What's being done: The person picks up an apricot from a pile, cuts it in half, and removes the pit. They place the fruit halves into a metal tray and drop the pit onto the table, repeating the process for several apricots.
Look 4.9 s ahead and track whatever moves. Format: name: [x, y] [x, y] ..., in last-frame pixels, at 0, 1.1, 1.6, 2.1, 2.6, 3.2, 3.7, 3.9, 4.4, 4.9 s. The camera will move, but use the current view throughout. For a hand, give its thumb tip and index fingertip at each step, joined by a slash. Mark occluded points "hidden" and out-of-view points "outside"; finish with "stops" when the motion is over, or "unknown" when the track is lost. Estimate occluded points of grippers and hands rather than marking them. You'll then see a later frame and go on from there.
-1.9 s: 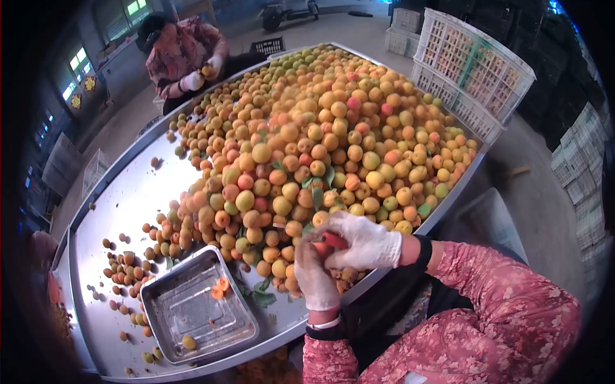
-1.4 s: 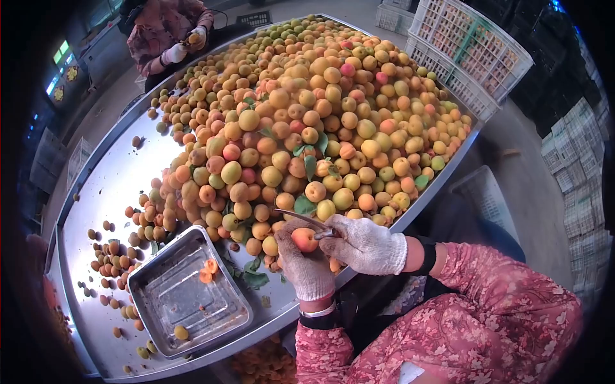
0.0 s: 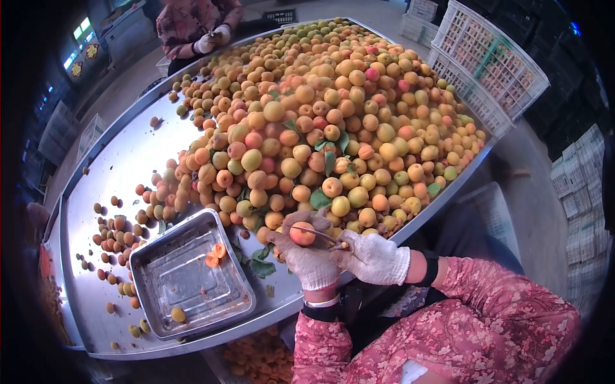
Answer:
curved knife with red handle: [336, 242] [326, 233] [324, 234] [328, 227] [342, 213] [342, 188] [341, 193] [343, 193] [354, 203] [422, 124]
red-blushed apricot: [302, 233] [303, 217] [300, 220] [303, 217] [322, 218] [330, 209] [336, 211] [338, 214] [226, 251] [179, 249]
left hand: [265, 237]/[302, 216] [287, 224]/[305, 207] [274, 225]/[298, 206] [277, 224]/[303, 204] [318, 229]/[318, 203] [334, 222]/[326, 204] [333, 229]/[325, 207] [338, 231]/[334, 210] [222, 259]/[225, 235] [247, 232]/[261, 213]
right hand: [335, 258]/[336, 242] [316, 247]/[326, 229] [319, 247]/[319, 221] [323, 247]/[318, 227] [340, 230]/[328, 198] [334, 203]/[331, 196] [332, 215]/[334, 199] [338, 224]/[337, 210] [349, 226]/[352, 214] [411, 134]/[420, 132]

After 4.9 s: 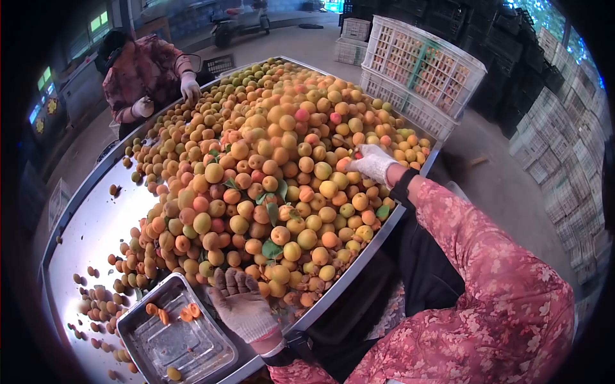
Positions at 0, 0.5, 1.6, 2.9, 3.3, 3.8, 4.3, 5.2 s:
curved knife with red handle: [356, 154] [343, 151] [291, 254] [291, 260] [281, 254] [286, 263] [287, 255] [293, 275]
red-blushed apricot: [344, 165] [342, 166] [281, 270] [286, 280] [281, 280] [283, 277] [271, 268] [263, 273]
left hand: [209, 291]/[218, 272] [251, 269]/[259, 254] [259, 273]/[275, 252] [269, 276]/[283, 264] [268, 277]/[279, 267] [274, 272]/[280, 267] [272, 268]/[263, 259] [248, 277]/[249, 261]
right hand: [346, 168]/[356, 161] [342, 170]/[348, 166] [290, 265]/[277, 248] [292, 262]/[294, 277] [281, 268]/[273, 262] [282, 274]/[273, 257] [287, 266]/[288, 256] [289, 292]/[288, 274]

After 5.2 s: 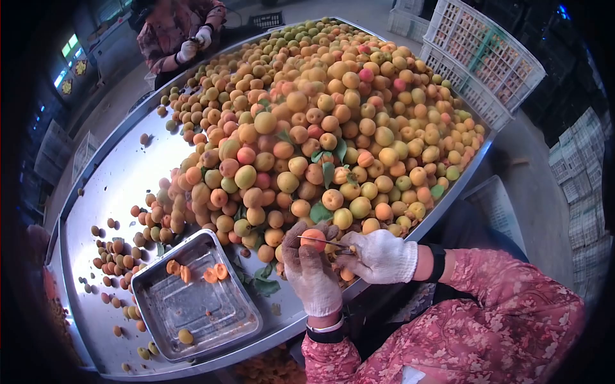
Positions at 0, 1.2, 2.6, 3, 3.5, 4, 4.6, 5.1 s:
curved knife with red handle: [346, 248] [333, 248] [336, 229] [343, 226] [317, 222] [283, 216] [430, 161] [431, 169]
red-blushed apricot: [313, 241] [303, 246] [322, 242] [325, 230] [297, 233] [190, 297] stops
left hand: [299, 246]/[298, 226] [294, 245]/[308, 230] [327, 253]/[316, 219] [323, 244]/[314, 218] [287, 248]/[297, 230] [278, 250]/[287, 234] [297, 243]/[301, 229] [344, 238]/[341, 220]
right hand: [339, 267]/[341, 245] [330, 265]/[333, 246] [342, 250]/[326, 217] [342, 243]/[330, 220] [313, 242]/[302, 216] [282, 240]/[284, 226] [427, 179]/[430, 165] [415, 191]/[411, 178]

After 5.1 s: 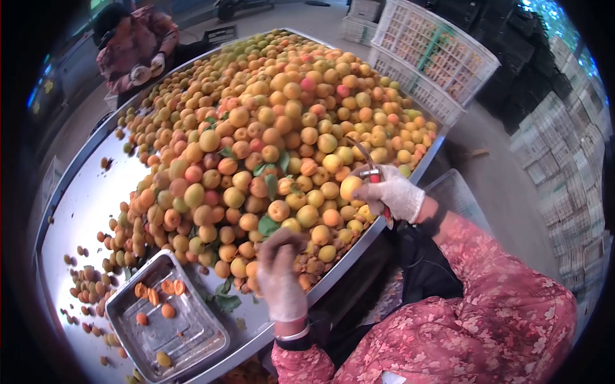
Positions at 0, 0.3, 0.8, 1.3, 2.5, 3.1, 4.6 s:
curved knife with red handle: [372, 171] [305, 231] [289, 246] [296, 254] [308, 247] [297, 263] [285, 258]
yellow-orange apricot: [352, 188] [288, 246] [277, 263] [283, 268] [262, 254] stops
left hand: [288, 247]/[285, 230] [288, 246]/[281, 226] [252, 263]/[265, 241] [259, 264]/[278, 252] [238, 262]/[253, 236] [236, 268]/[245, 239] [235, 261]/[253, 233]
right hand: [356, 194]/[353, 182] [297, 251]/[290, 235] [291, 262]/[275, 237] [292, 268]/[279, 242] [302, 265]/[302, 253] [294, 281]/[304, 267] [283, 274]/[291, 257]

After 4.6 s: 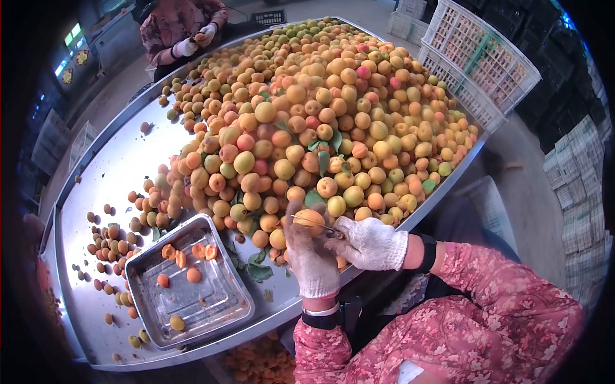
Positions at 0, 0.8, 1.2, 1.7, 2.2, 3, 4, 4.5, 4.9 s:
curved knife with red handle: [332, 231] [333, 237] [335, 234] [332, 231] [340, 232] [357, 221] [365, 155] [365, 154] [356, 160]
yellow-orange apricot: [308, 223] [309, 225] [312, 225] [313, 223] [317, 226] [334, 218] [324, 221] [332, 226] [335, 231]
left hand: [284, 227]/[304, 203] [286, 230]/[315, 210] [295, 224]/[313, 210] [302, 221]/[309, 207] [322, 223]/[319, 214] [340, 225]/[326, 202] [333, 224]/[321, 204] [345, 223]/[333, 209] [351, 223]/[337, 214]
right hand: [329, 246]/[337, 231] [328, 249]/[333, 233] [332, 248]/[339, 236] [328, 246]/[330, 234] [337, 243]/[346, 256] [346, 237]/[333, 198] [340, 166]/[338, 157] [335, 169]/[333, 152] [328, 176]/[327, 161]

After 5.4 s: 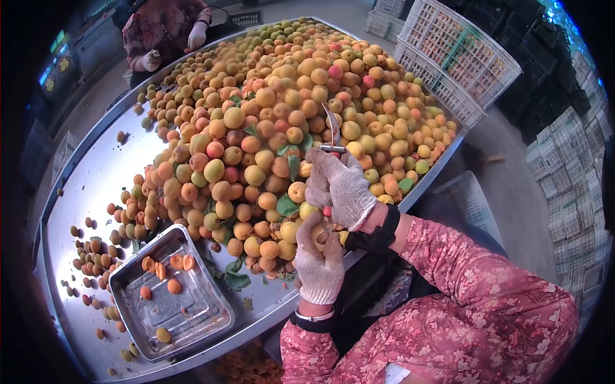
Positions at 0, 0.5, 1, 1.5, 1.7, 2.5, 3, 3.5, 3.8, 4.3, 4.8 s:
curved knife with red handle: [333, 148] [354, 140] [416, 140] [397, 155] [380, 152] [373, 167] [331, 213] [325, 220] [320, 236] [318, 240] [310, 226]
yellow-orange apricot: [320, 236] [316, 239] [182, 268] [170, 283] stops
small orange apricot: hidden hidden [365, 162] [365, 162] [365, 162] [359, 172] [306, 228] [297, 243] [299, 246] [300, 248] [300, 240]
left hand: [333, 234]/[316, 218] [284, 225]/[312, 213] [183, 282]/[201, 237] [219, 247]/[232, 228] [234, 240]/[244, 222] [314, 224]/[312, 211] [289, 224]/[307, 208] [271, 235]/[289, 222] [270, 234]/[292, 221] [266, 238]/[289, 221] [279, 234]/[297, 225]
right hand: [317, 151]/[313, 158] [338, 143]/[338, 155] [404, 142]/[404, 146] [386, 171]/[391, 156] [371, 167]/[380, 153] [356, 181]/[367, 160] [313, 226]/[313, 211] [323, 235]/[316, 224] [317, 244]/[306, 218] [312, 251]/[301, 224] [305, 241]/[298, 217]

